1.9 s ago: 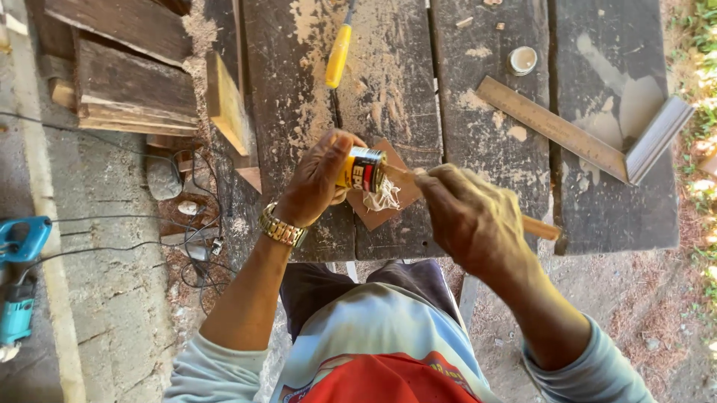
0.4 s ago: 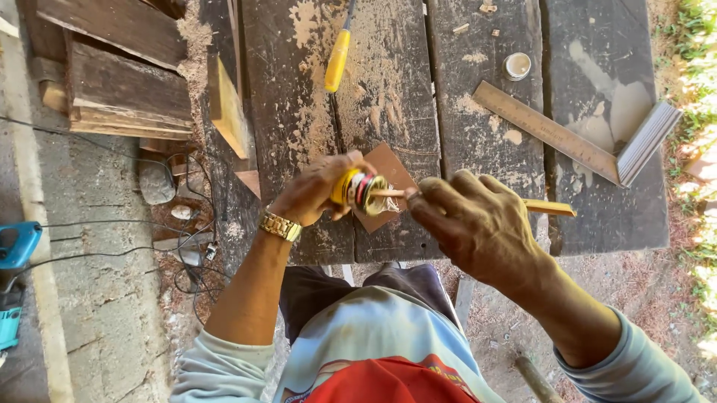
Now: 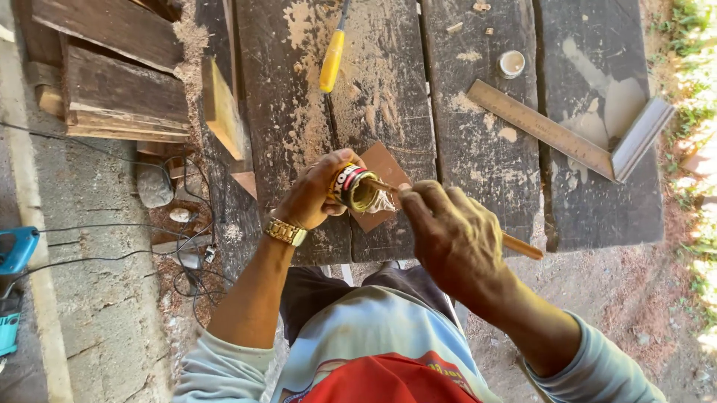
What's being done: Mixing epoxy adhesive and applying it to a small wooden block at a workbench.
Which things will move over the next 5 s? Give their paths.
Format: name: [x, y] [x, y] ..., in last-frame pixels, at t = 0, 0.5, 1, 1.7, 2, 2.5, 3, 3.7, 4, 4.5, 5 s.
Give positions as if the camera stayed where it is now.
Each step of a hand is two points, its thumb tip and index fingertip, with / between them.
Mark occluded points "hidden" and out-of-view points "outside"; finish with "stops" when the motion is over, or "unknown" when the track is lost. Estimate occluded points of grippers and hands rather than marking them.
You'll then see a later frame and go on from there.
small yellow-label epoxy can: [354, 186] [343, 204] [327, 173] [346, 162] [349, 162] [358, 165] [357, 168] [352, 180] stops
flat wooden mixing stick: [454, 218] [443, 205] [448, 208] [430, 217] [433, 221] [433, 220] [448, 202] [426, 195] [426, 193] [436, 197] [447, 210]
left hand: [341, 151]/[361, 171] [348, 173]/[351, 197] [319, 145]/[323, 170] [358, 146]/[328, 148] [362, 148]/[331, 145] [371, 157]/[346, 139] [373, 166]/[351, 138] [367, 149]/[344, 151] [368, 155]/[346, 159] [364, 157]/[342, 157] [358, 155]/[336, 158]
right hand: [416, 204]/[407, 193] [394, 229]/[388, 214] [424, 208]/[413, 199] [429, 219]/[418, 206] [424, 221]/[416, 208] [422, 218]/[411, 202] [431, 202]/[424, 191] [401, 195]/[399, 185] [395, 198]/[390, 190] [424, 204]/[414, 197] [432, 213]/[427, 206]

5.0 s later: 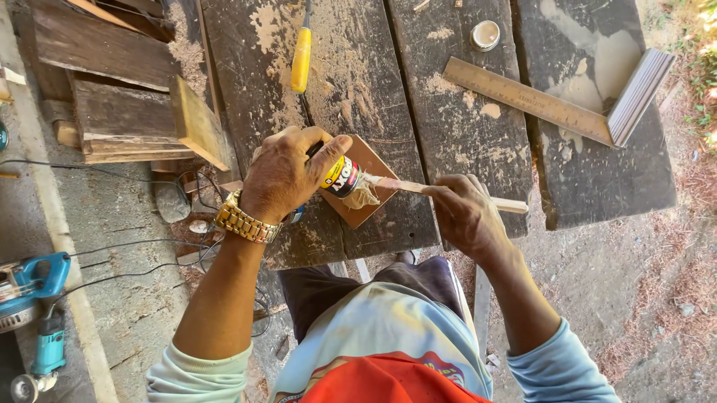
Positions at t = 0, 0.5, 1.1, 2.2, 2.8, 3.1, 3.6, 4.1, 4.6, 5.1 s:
small yellow-label epoxy can: [339, 175] [334, 159] [329, 158] [341, 145] [349, 155] [344, 156] [335, 159] [322, 104] [316, 87] [316, 87]
flat wooden mixing stick: [446, 194] [447, 197] [435, 197] [415, 219] [440, 206] [434, 204] [461, 186] [458, 178] [447, 177] [435, 189]
left hand: [347, 144]/[326, 149] [340, 156]/[330, 144] [332, 182]/[330, 145] [336, 175]/[336, 132] [348, 189]/[351, 135] [346, 190]/[348, 146] [336, 187]/[338, 148] [347, 118]/[319, 89] [285, 134]/[271, 97] [307, 205]/[251, 172]
right hand: [431, 198]/[425, 192] [434, 202]/[427, 186] [435, 195]/[428, 187] [412, 207]/[400, 204] [432, 209]/[432, 195] [426, 209]/[426, 193] [441, 193]/[439, 176] [455, 188]/[459, 170] [451, 189]/[451, 167] [443, 200]/[442, 188]

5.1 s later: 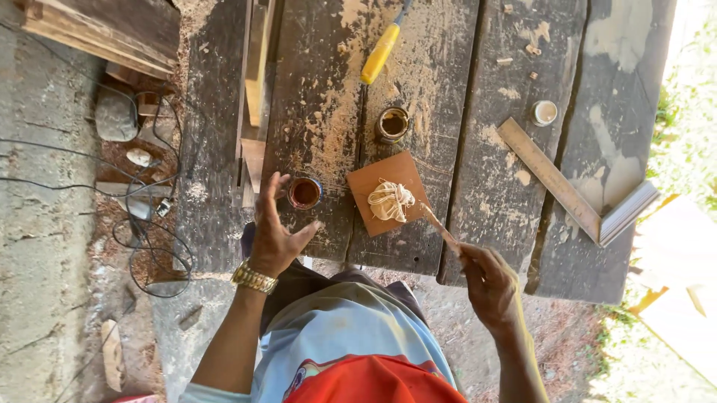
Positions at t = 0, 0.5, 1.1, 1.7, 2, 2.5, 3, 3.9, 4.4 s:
small blue-label epoxy can: [304, 193] [304, 193] [304, 193] [304, 193] [304, 193] [304, 193] [304, 193] [304, 193] [335, 227]
flat wooden mixing stick: [454, 243] [461, 254] [440, 300] [428, 289] [429, 300] [447, 298] [443, 297] [459, 318] [452, 284]
small square brown mixing board: [389, 193] [389, 193] [388, 247] [393, 251] [391, 250] [393, 244] [391, 254] [392, 260] [392, 260]
left hand: [317, 222]/[274, 173] [399, 255]/[389, 183] [367, 291]/[398, 218] [364, 282]/[404, 215] [360, 281]/[405, 214] [357, 276]/[404, 213] [352, 273]/[406, 214] [303, 224]/[283, 179] [339, 241]/[333, 203]
right hand: [459, 255]/[460, 244] [463, 257]/[455, 242] [443, 298]/[434, 292] [428, 288]/[426, 286] [425, 296]/[425, 299] [446, 300]/[439, 295] [448, 286]/[438, 298] [464, 321]/[459, 309] [451, 291]/[444, 272]

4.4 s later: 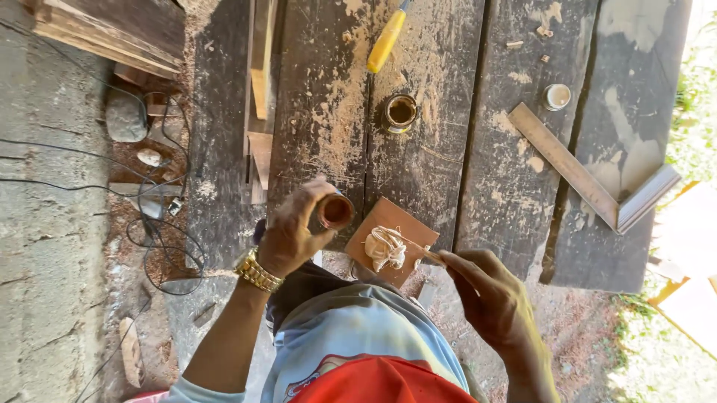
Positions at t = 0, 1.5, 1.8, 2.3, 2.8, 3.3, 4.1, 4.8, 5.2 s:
small blue-label epoxy can: [333, 212] [384, 239] [382, 233] [386, 234] [396, 235] [387, 237] [375, 227] [377, 224] [393, 230]
flat wooden mixing stick: [450, 264] [436, 265] [427, 270] [429, 277] [447, 273] [453, 265] [453, 268] [450, 266] [445, 265]
left hand: [338, 226]/[330, 188] [383, 212]/[384, 218] [386, 209]/[376, 209] [398, 222]/[379, 208] [405, 225]/[382, 215] [398, 229]/[382, 212] [374, 207]/[373, 200] [382, 190]/[363, 196] [403, 216]/[380, 201]
right hand: [450, 271]/[443, 253] [421, 273]/[413, 255] [421, 276]/[411, 259] [431, 283]/[426, 269] [434, 272]/[431, 259] [439, 264]/[433, 249] [448, 271]/[448, 260] [437, 269]/[437, 253] [437, 269]/[437, 259]

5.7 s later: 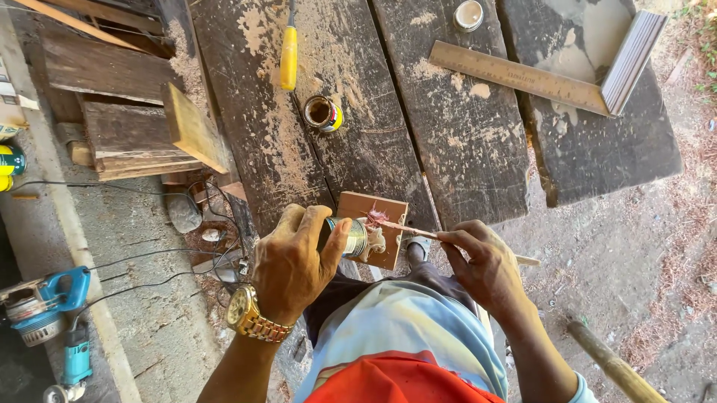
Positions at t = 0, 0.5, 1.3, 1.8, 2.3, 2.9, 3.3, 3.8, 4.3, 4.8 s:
left hand: [346, 222]/[327, 212] [343, 221]/[328, 208] [354, 237]/[333, 220] [356, 258]/[340, 219] [351, 265]/[343, 223] [350, 272]/[344, 228] [351, 271]/[343, 228] [348, 268]/[340, 222] [345, 260]/[333, 216] [328, 228]/[319, 213]

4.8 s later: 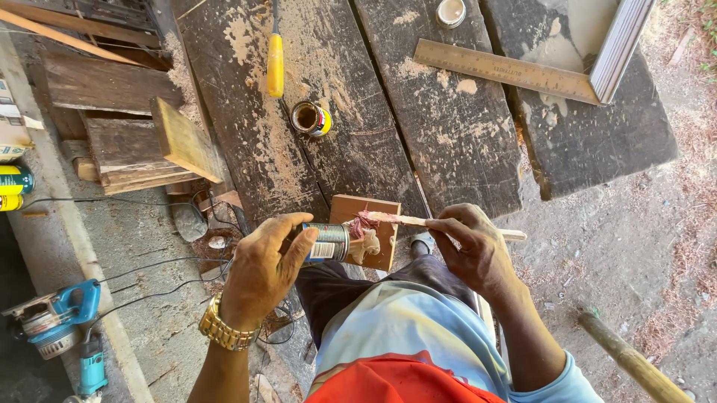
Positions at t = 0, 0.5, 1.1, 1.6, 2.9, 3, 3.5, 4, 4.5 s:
small blue-label epoxy can: [324, 242] [312, 237] [311, 222] [314, 216] [312, 234] [313, 231] [318, 240] [325, 233] [339, 235]
flat wooden mixing stick: [443, 225] [423, 230] [397, 229] [384, 230] [418, 231] [420, 234] [412, 236] [434, 231] [441, 233]
left hand: [311, 230]/[306, 216] [299, 216]/[299, 213] [295, 199]/[301, 211] [300, 194]/[309, 194] [305, 207]/[313, 215] [310, 214]/[312, 212] [312, 213]/[316, 215] [314, 199]/[317, 210] [324, 206]/[328, 209]
right hand: [432, 231]/[429, 224] [419, 240]/[409, 227] [375, 240]/[361, 221] [371, 235]/[371, 224] [396, 250]/[382, 233] [391, 255]/[375, 233] [381, 249]/[374, 238] [417, 235]/[415, 230] [423, 233]/[422, 227]

